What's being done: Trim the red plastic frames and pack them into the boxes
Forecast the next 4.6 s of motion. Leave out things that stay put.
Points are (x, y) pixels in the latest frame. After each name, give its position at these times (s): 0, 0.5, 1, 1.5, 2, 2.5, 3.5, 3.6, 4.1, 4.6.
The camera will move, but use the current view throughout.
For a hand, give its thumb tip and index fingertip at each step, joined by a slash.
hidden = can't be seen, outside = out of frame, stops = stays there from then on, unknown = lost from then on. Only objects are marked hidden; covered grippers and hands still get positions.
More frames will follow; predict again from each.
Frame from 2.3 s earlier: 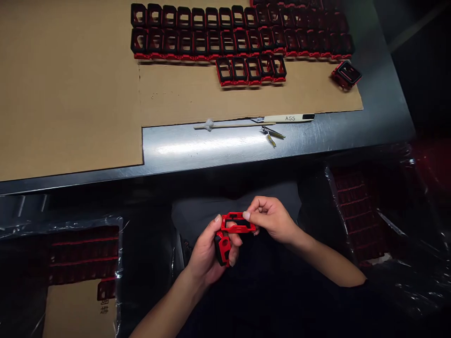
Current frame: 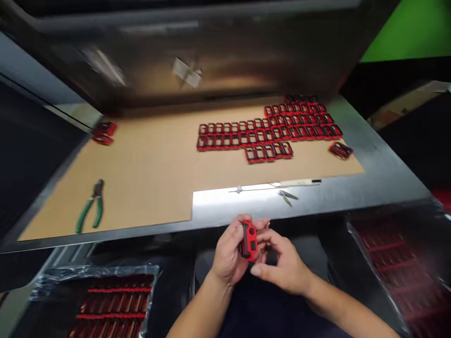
red and black plastic frame: (249, 241) (269, 267) (270, 272) (271, 272) (271, 276) (268, 274) (269, 275) (270, 277) (270, 284) (273, 286)
left hand: (236, 224)/(242, 218) (264, 253)/(265, 242) (262, 261)/(267, 248) (264, 267)/(264, 245) (264, 274)/(268, 248) (274, 287)/(266, 249) (280, 300)/(263, 252) (280, 299)/(264, 253) (275, 296)/(262, 257) (271, 290)/(262, 277)
right hand: (252, 267)/(251, 245) (270, 290)/(267, 269) (269, 296)/(271, 279) (270, 297)/(272, 281) (271, 296)/(274, 286) (283, 288)/(273, 280) (274, 296)/(274, 302) (274, 296)/(274, 303) (280, 289)/(271, 284) (282, 285)/(276, 285)

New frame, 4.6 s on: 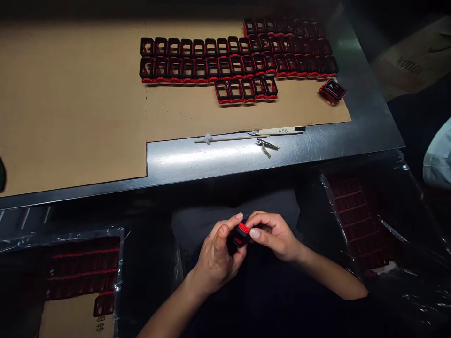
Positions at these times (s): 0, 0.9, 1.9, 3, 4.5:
metal nail clippers: (265, 146) (265, 146) (259, 245) (255, 244) (268, 144)
left hand: (241, 239)/(225, 229) (250, 253)/(237, 211) (252, 253)/(240, 211) (250, 264)/(237, 215) (243, 255)/(227, 216)
right hand: (249, 234)/(244, 234) (245, 218)/(248, 228) (261, 247)/(255, 242) (253, 257)/(247, 255) (244, 241)/(233, 238)

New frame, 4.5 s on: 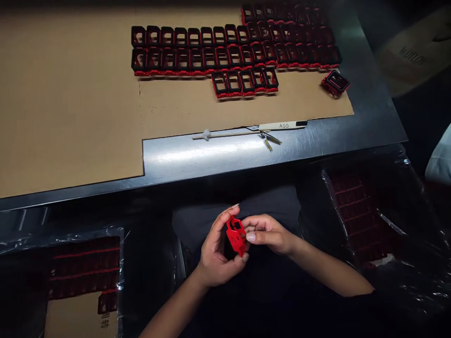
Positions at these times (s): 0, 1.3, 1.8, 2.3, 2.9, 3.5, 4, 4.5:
left hand: (245, 253)/(228, 214) (251, 251)/(227, 225) (253, 250)/(228, 227) (252, 249)/(228, 226) (252, 254)/(224, 223) (246, 248)/(226, 220) stops
right hand: (246, 239)/(235, 236) (242, 237)/(232, 232) (242, 235)/(231, 232) (242, 234)/(231, 231) (245, 227)/(232, 234) (241, 236)/(233, 234) (241, 247)/(234, 236) (242, 251)/(238, 234)

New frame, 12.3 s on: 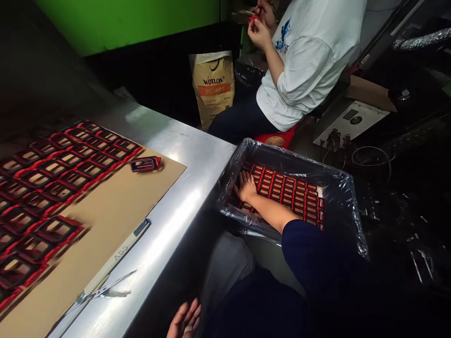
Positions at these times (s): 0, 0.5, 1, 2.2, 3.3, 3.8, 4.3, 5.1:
red and black plastic frame: (147, 163) (147, 163) (136, 208) outside outside outside outside outside
right hand: (235, 185)/(242, 174) (242, 170)/(240, 156) (135, 231)/(119, 217) outside outside outside outside outside

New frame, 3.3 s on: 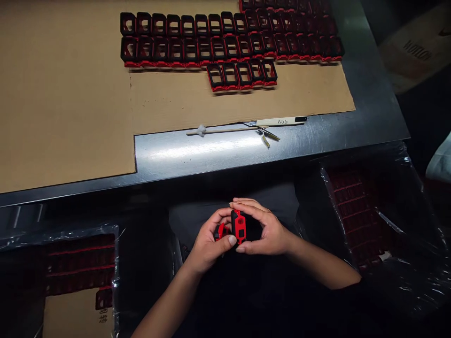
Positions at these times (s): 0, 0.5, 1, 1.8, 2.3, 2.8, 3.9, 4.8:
red and black plastic frame: (239, 227) (239, 222) (235, 219) (235, 225) (239, 225) (243, 232) (210, 227) (241, 232)
red and black plastic frame: (221, 232) (222, 231) (217, 229) (222, 238) (228, 240) (226, 246) (198, 240) (223, 243)
metal nail clippers: (267, 135) (267, 135) (267, 135) (267, 135) (267, 135) (267, 135) (267, 135) (259, 236)
left hand: (237, 237)/(238, 214) (235, 234)/(233, 216) (231, 232)/(224, 204) (239, 237)/(230, 207) (238, 235)/(221, 211) (245, 249)/(216, 209) (218, 252)/(202, 205) (245, 247)/(234, 210)
right hand: (236, 253)/(230, 206) (247, 216)/(248, 235) (239, 239)/(241, 242) (239, 237)/(237, 244) (242, 240)/(238, 223) (250, 224)/(242, 226) (262, 143)/(275, 124) (256, 248)/(251, 248)

